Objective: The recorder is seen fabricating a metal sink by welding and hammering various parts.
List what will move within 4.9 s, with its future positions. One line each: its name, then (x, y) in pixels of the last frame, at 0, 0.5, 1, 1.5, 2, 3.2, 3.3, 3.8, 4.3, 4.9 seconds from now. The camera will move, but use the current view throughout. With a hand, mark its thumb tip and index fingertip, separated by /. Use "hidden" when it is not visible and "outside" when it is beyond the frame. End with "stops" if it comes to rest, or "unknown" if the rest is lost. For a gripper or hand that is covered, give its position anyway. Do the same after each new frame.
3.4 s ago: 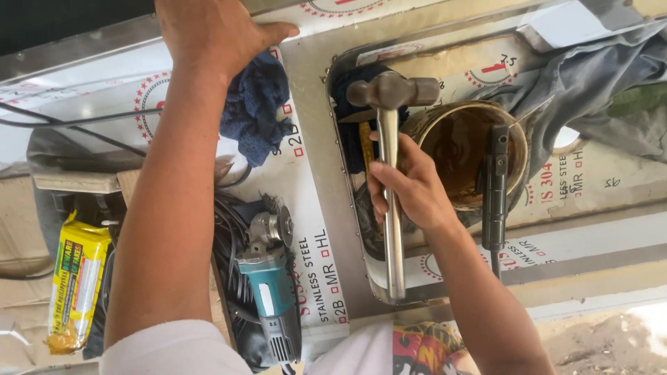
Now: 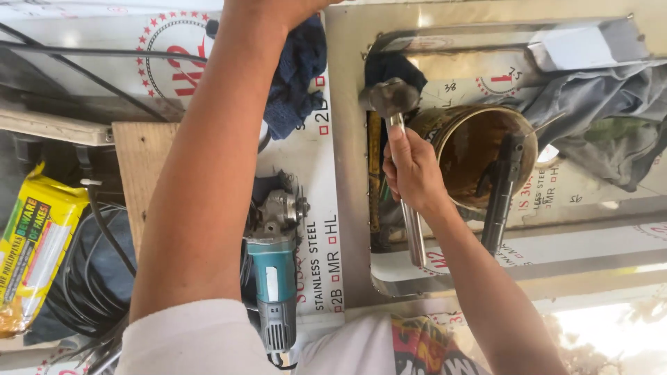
ball-peen hammer with steel handle: (401, 161) (406, 207) (419, 197) (400, 140) (518, 146) (525, 85) (523, 87) (512, 62) (525, 82) (519, 143)
right hand: (402, 132)/(393, 160) (403, 194)/(396, 215) (409, 184)/(407, 175) (394, 114)/(397, 95) (455, 152)/(468, 137) (448, 112)/(458, 97) (448, 108)/(456, 99) (451, 100)/(469, 90) (448, 115)/(464, 111) (452, 166)/(459, 152)

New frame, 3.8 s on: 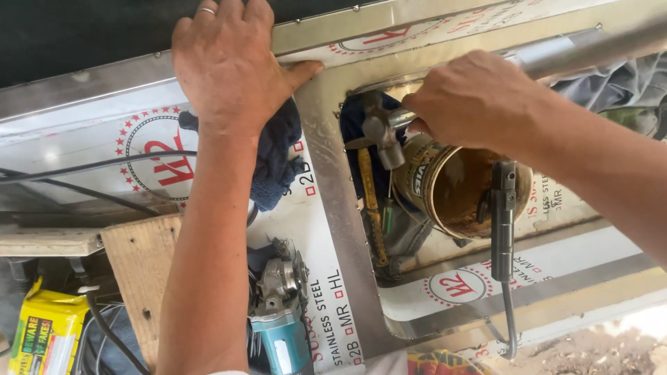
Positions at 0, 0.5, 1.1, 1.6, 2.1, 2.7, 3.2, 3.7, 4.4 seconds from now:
ball-peen hammer with steel handle: (469, 92) (485, 109) (490, 169) (435, 293) (566, 262) (475, 174) (460, 188) stops
open paint can: (463, 190) (463, 190) (463, 190) (463, 190) (463, 190) (463, 190) (504, 193) (484, 188) (549, 200)
black welding electrode holder: (503, 221) (503, 221) (503, 221) (503, 221) (503, 221) (503, 221) (543, 213) outside outside
left hand: (314, 67)/(257, 32) (313, 66)/(257, 26) (313, 70)/(259, 30) (393, 110)/(417, 77) (400, 123)/(410, 81) (394, 127)/(403, 79) (425, 137)/(401, 118) (416, 178)/(404, 154) (476, 210)/(462, 175)
right hand: (416, 138)/(433, 123) (416, 152)/(432, 144) (429, 202)/(435, 186) (441, 304)/(442, 282) (564, 247)/(555, 239) (473, 170)/(476, 170) (467, 215)/(480, 207) (625, 229)/(637, 221) (645, 213)/(651, 205)

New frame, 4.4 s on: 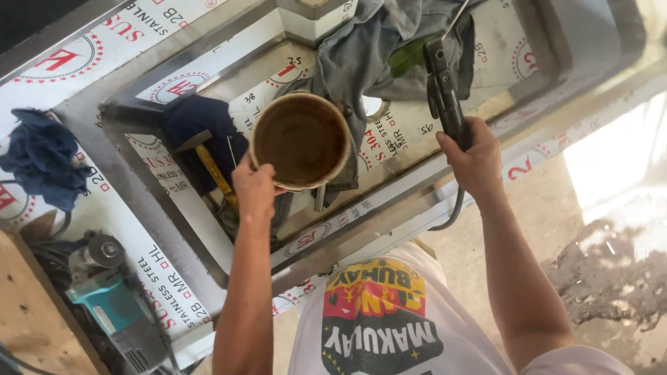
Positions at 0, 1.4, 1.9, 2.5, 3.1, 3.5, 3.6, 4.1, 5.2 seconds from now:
open paint can: (300, 142) (420, 65) (410, 68) (433, 82) stops
black welding electrode holder: (446, 96) (436, 46) (436, 40) (453, 68) stops
gray cloth garment: (365, 57) (365, 57) (301, 91) (302, 104) (322, 95) (288, 164) (288, 167) (286, 160) (236, 93)
left hand: (270, 169)/(260, 138) (394, 80)/(372, 67) (261, 183)/(252, 181) (221, 174)/(196, 171) (230, 170)/(219, 167) (226, 170)/(216, 166) (227, 170)/(217, 165) (228, 174)/(217, 161) (221, 113)/(195, 104)
right hand: (440, 134)/(453, 126) (432, 74)/(450, 57) (432, 74)/(461, 44) (302, 157)/(305, 146) (284, 138)/(282, 131) (299, 158)/(294, 143) (303, 161)/(306, 152) (322, 141)/(328, 136) (262, 99)/(257, 70)

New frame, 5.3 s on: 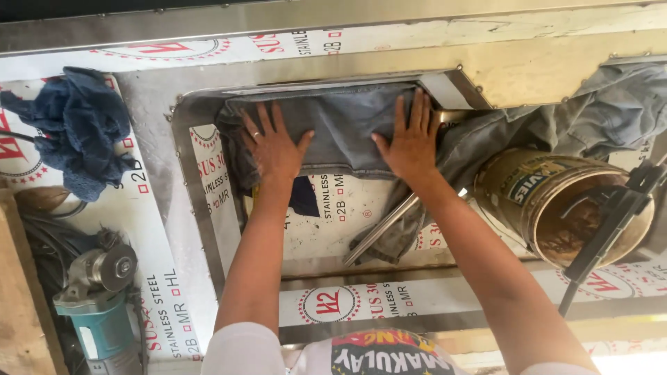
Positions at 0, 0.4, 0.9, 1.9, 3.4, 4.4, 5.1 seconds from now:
open paint can: (565, 205) (565, 205) (565, 205) (563, 202) (542, 200) (339, 239) (336, 233)
black welding electrode holder: (615, 221) (615, 221) (615, 221) (608, 208) (597, 208) (349, 260) (337, 244)
left hand: (313, 134)/(272, 107) (318, 136)/(261, 111) (320, 139)/(282, 108) (543, 231)/(510, 185) (513, 227)/(487, 179) (316, 271)/(299, 232) (306, 258)/(290, 237)
right hand: (369, 140)/(390, 103) (353, 155)/(384, 115) (352, 142)/(385, 104) (569, 232)/(629, 227) (564, 224)/(579, 227) (365, 283)/(367, 260) (344, 276)/(361, 245)

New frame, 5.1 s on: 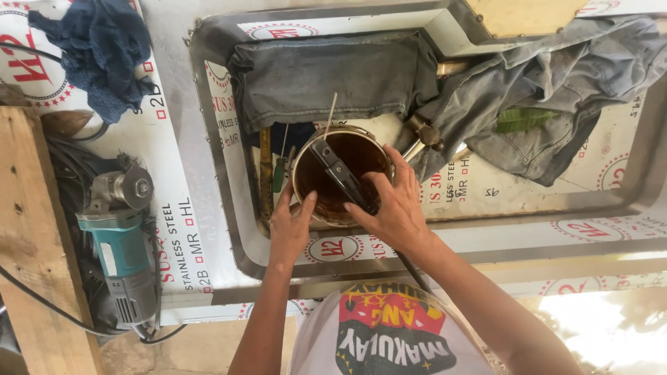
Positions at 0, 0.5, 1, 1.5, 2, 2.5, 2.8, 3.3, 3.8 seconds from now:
ball-peen hammer with steel handle: (413, 151) (420, 151) (420, 146) (474, 134) (509, 69) (502, 41) (467, 91) (433, 126) (437, 127)
open paint can: (342, 175) (357, 176) stops
black welding electrode holder: (344, 177) (374, 205) stops
blue terry towel: (102, 54) (102, 54) (102, 54) (102, 54) (102, 54) (102, 54) (102, 54) (102, 54) (134, 25)
left hand: (312, 193)/(296, 178) (268, 123)/(253, 112) (287, 134)/(285, 136) (298, 46)/outside outside outside (337, 0)/outside (332, 18)/outside (123, 18)/(126, 25)
right hand: (350, 207)/(367, 176) (412, 151)/(423, 163) (411, 151)/(412, 160) (467, 120)/(482, 113) (437, 87)/(444, 60) (424, 67)/(425, 42) (412, 92)/(420, 72) (420, 119)/(427, 104) (442, 59)/(442, 53)

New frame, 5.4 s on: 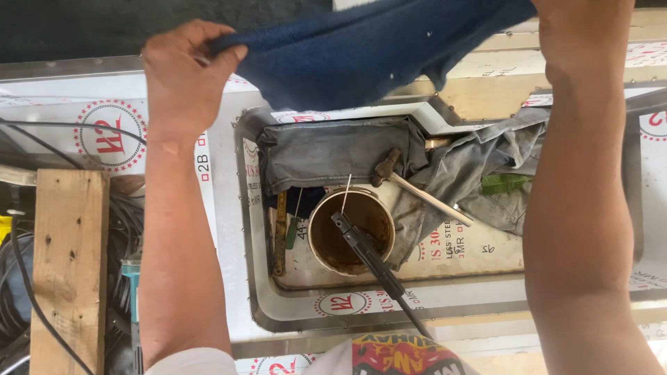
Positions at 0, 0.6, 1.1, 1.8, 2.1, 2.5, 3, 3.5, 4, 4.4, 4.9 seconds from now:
blue terry towel: (365, 50) (345, 40) (350, 50) (352, 55) (347, 59) (345, 61) (349, 62) (352, 62) (364, 61) (356, 67) (342, 77)
left hand: (239, 51)/(233, 34) (244, 20)/(237, 8) (297, 61)/(276, 19) (305, 106)/(302, 86) (308, 106)/(300, 93) (305, 101)/(292, 86) (303, 105)/(290, 87) (335, 113)/(336, 93) (343, 98)/(355, 37) (335, 97)/(347, 45) (293, 171)/(288, 173)
right hand: outside outside/(469, 3) (402, 64)/(410, 37) (416, 92)/(419, 76) (415, 93)/(421, 83) (419, 84)/(433, 77) (431, 83)/(440, 79) (394, 103)/(395, 81) (412, 157)/(415, 149) (409, 188)/(411, 183) (407, 194)/(413, 183)

